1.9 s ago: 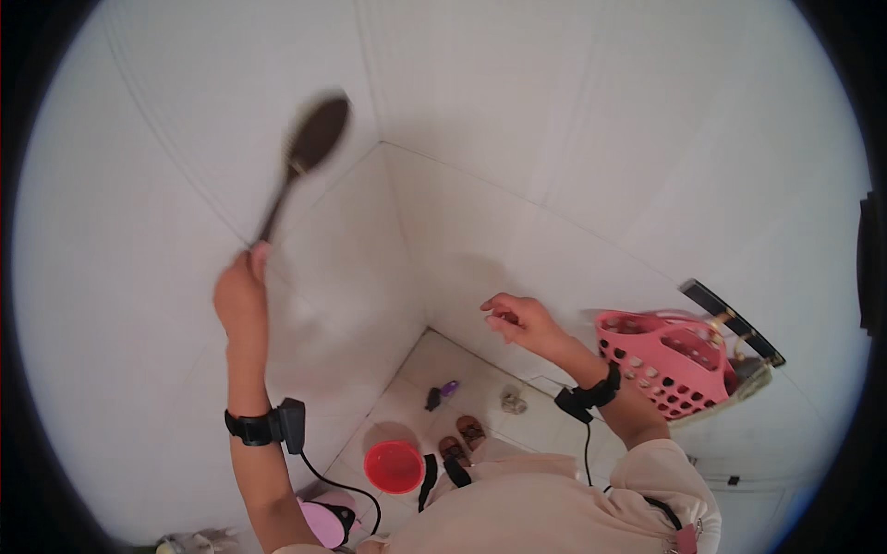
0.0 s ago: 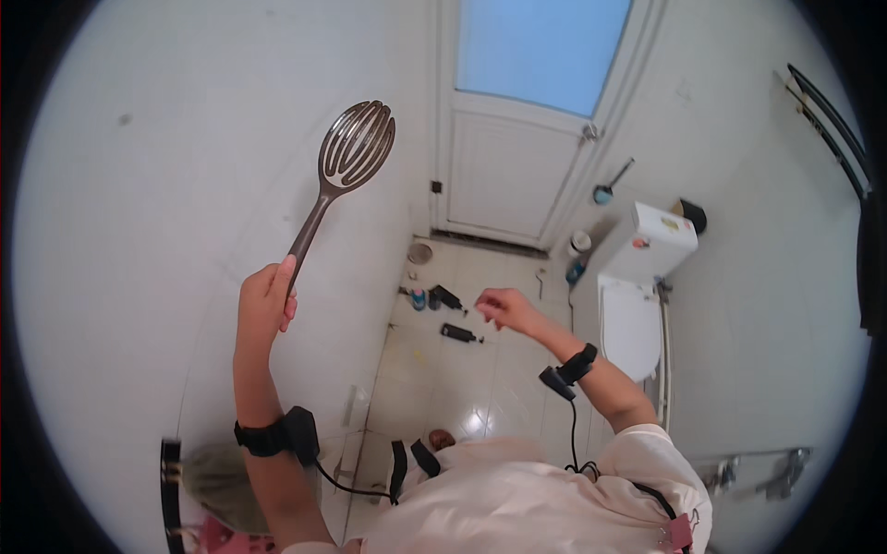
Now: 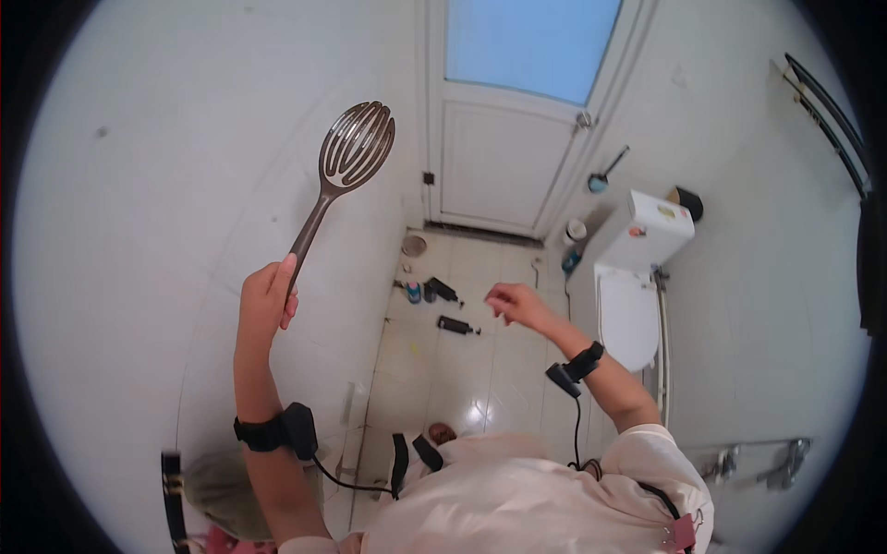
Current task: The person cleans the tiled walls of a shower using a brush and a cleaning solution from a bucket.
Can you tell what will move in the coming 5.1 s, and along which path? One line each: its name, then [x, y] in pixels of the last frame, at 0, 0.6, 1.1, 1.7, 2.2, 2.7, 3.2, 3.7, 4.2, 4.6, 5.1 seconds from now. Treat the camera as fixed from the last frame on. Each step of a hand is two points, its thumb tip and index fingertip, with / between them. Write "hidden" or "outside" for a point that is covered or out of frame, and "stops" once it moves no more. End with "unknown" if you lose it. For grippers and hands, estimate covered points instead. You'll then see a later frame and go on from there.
long-handled brown brush: [330, 190] [388, 190] [385, 190] [431, 181] [447, 187] [413, 219] [411, 237] [417, 241] [397, 253] [395, 263] [368, 237]
white door with frosted glass: [511, 97] [511, 97] [511, 97] [511, 97] [520, 105] [520, 105] [520, 106] [500, 110] [453, 93] [414, 100] [423, 75]
left hand: [289, 255]/[289, 295] [361, 216]/[355, 238] [358, 207]/[352, 229] [414, 192]/[412, 208] [430, 199]/[428, 215] [398, 236]/[396, 256] [397, 254]/[397, 273] [406, 261]/[409, 277] [397, 274]/[407, 288] [401, 283]/[416, 294] [382, 262]/[401, 273]
right hand: [490, 301]/[488, 302] [555, 281]/[554, 286] [566, 189]/[567, 197] [583, 142]/[597, 150] [587, 139]/[588, 149] [582, 143]/[582, 157] [581, 161]/[580, 177] [585, 179]/[581, 173] [496, 171]/[487, 165] [444, 180]/[442, 176] [456, 170]/[455, 162]

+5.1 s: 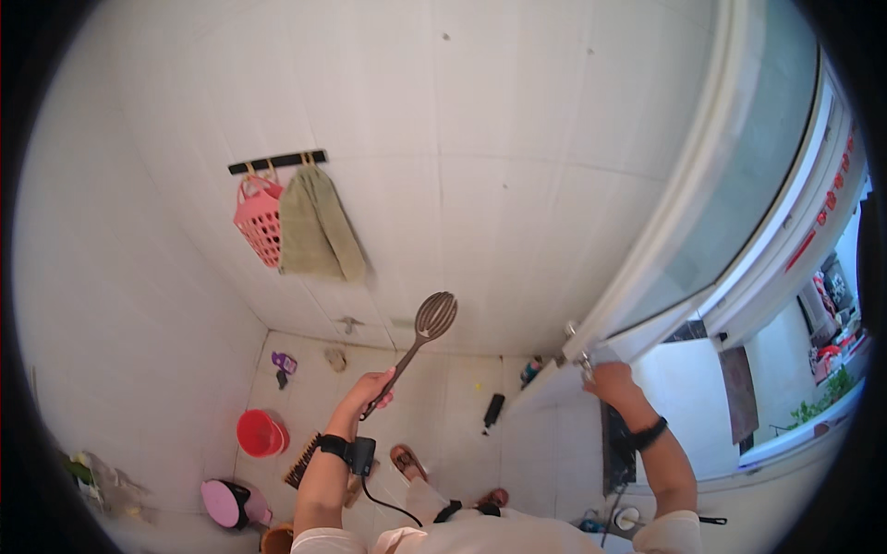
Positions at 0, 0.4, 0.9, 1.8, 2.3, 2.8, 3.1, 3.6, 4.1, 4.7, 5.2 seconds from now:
long-handled brown brush: [420, 341] [355, 169] [354, 125] outside outside outside outside outside [570, 85] [480, 83] [514, 145]
white door with frosted glass: [679, 256] [707, 208] stops
left hand: [392, 369]/[390, 391] [364, 224]/[380, 235] [360, 199]/[374, 195] [230, 315]/[240, 313] [237, 303]/[233, 292] [243, 313]/[239, 299] [236, 328]/[235, 314] [239, 308]/[234, 297] [231, 303]/[240, 297] [248, 268]/[255, 265] [271, 254]/[277, 255]
right hand: [582, 388]/[599, 379] [410, 275]/[414, 264] [386, 182]/[390, 189] [568, 39]/[554, 62] outside/[557, 21] outside outside/[457, 16] [399, 5]/[424, 19] [539, 133]/[521, 147] [495, 132]/[493, 152] [515, 187]/[508, 203]

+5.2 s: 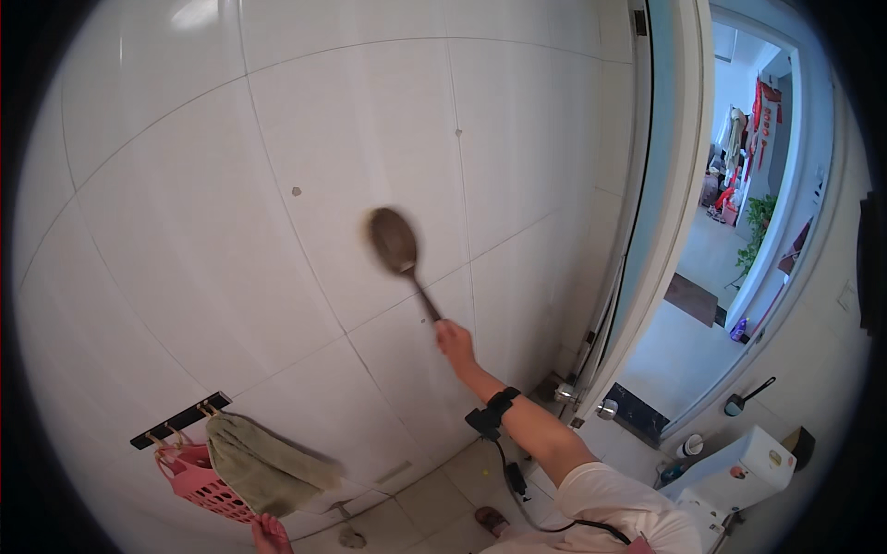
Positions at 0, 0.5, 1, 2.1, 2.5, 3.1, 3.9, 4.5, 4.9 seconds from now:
long-handled brown brush: [410, 274] [392, 222] [543, 204] [365, 70] [329, 351] [371, 358] [299, 273] [130, 337] [128, 368]
left hand: [260, 527]/[265, 524] [266, 513]/[273, 518] [266, 521]/[275, 520] [266, 546]/[271, 540] outside outside [276, 477]/[283, 472] [172, 372]/[186, 377] [121, 404]/[129, 422]
right hand: [438, 316]/[438, 335] [433, 272]/[431, 296] [530, 228]/[511, 245] [396, 151]/[402, 185] [380, 326]/[396, 311] [413, 333]/[427, 317] [360, 300]/[383, 301] [253, 377]/[244, 364] [177, 322]/[169, 316]

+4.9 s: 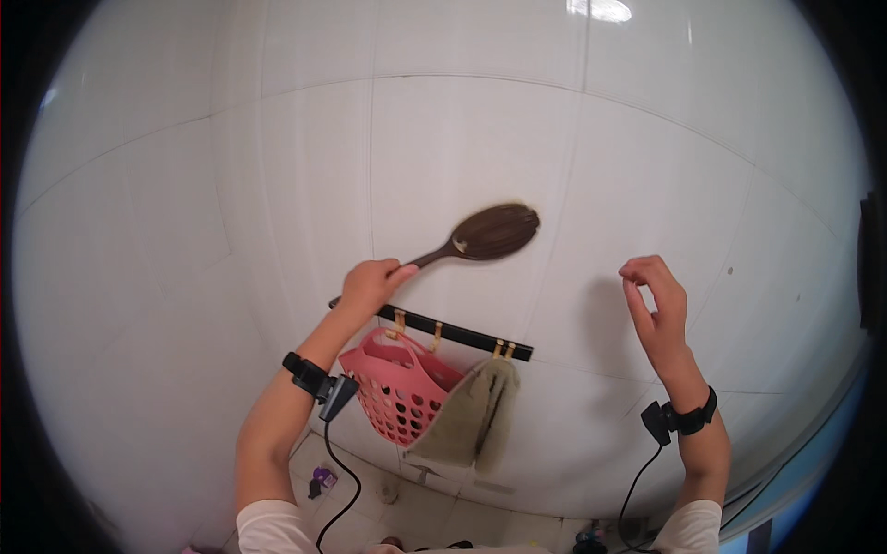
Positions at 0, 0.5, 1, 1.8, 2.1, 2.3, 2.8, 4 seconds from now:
long-handled brown brush: [450, 248] [394, 231] [385, 199] [386, 193] [378, 194] [262, 152] [255, 140] [285, 38]
left hand: [411, 266]/[392, 283] [361, 245]/[345, 264] [365, 225]/[353, 245] [354, 238]/[348, 213] [337, 223]/[333, 206] [279, 191]/[280, 205] [267, 173]/[266, 187] [294, 64]/[295, 84]
right hand: [631, 285]/[631, 276] [522, 286]/[521, 275] [435, 229]/[419, 188] [443, 223]/[421, 182] [461, 231]/[441, 186] [514, 253]/[494, 211] [529, 283]/[513, 243] [589, 355]/[589, 322]

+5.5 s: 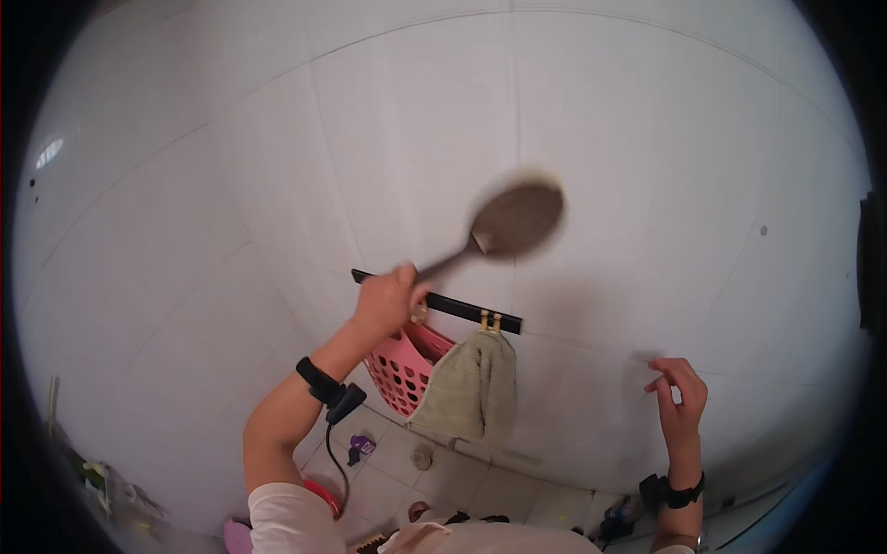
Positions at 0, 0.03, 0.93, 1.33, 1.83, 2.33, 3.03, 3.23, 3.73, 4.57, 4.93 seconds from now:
long-handled brown brush: [471, 248] [468, 265] [285, 255] [340, 250] [360, 248] [359, 239] [285, 111] [360, 230] [245, 210] [259, 252] [311, 226]
left hand: [410, 268]/[393, 265] [420, 294]/[402, 287] [296, 290]/[295, 299] [314, 272]/[304, 267] [325, 259]/[314, 251] [321, 253]/[310, 244] [279, 159]/[272, 163] [322, 248]/[313, 237] [253, 245]/[256, 254] [273, 277]/[280, 288] [299, 256]/[294, 258]
right hand: [663, 378]/[659, 365] [661, 376]/[656, 363] [444, 343]/[439, 328] [376, 326]/[377, 310] [362, 324]/[365, 307] [360, 336]/[362, 316] [385, 364]/[385, 348] [386, 360]/[386, 345] [359, 336]/[360, 325] [343, 334]/[342, 317] [318, 340]/[318, 322]

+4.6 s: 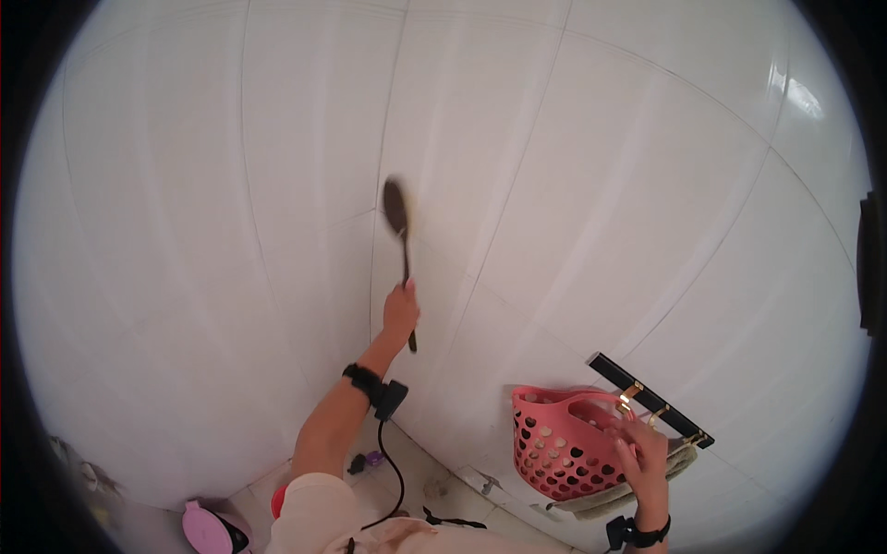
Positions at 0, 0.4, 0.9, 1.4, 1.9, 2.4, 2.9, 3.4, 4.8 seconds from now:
long-handled brown brush: [403, 237] [526, 252] [505, 299] [505, 236] [585, 244] hidden [692, 165] hidden hidden
left hand: [418, 282]/[416, 297] [494, 283]/[479, 280] [477, 329]/[461, 326] [518, 295]/[521, 313] [621, 300]/[623, 320] [425, 310]/[428, 322] [394, 316]/[400, 327] [350, 333]/[355, 343] [560, 430]/[555, 431]
right hand: [618, 445]/[620, 425] [604, 455]/[607, 432] [602, 462]/[604, 444] [579, 403]/[584, 380] [650, 347]/[643, 306] unknown

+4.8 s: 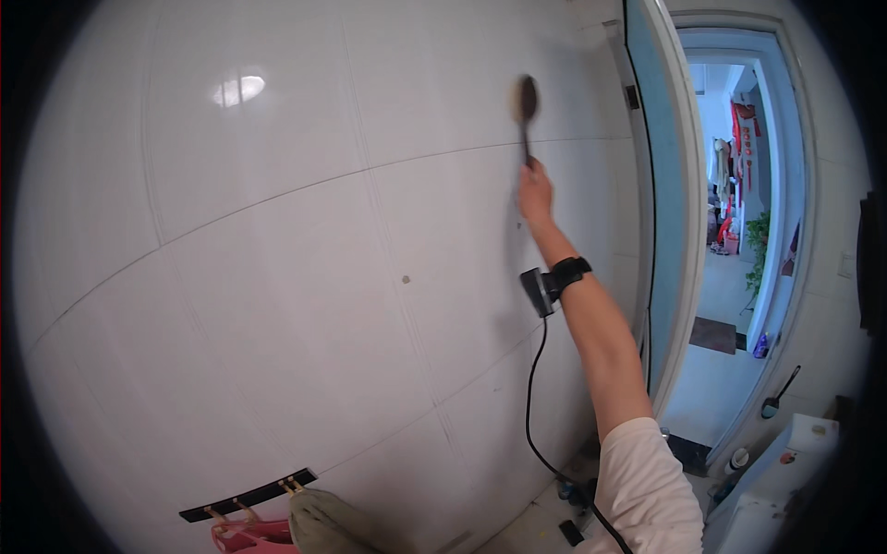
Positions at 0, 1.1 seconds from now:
long-handled brown brush: [525, 126] [489, 208]
right hand: [525, 167]/[531, 154] [503, 287]/[511, 258]

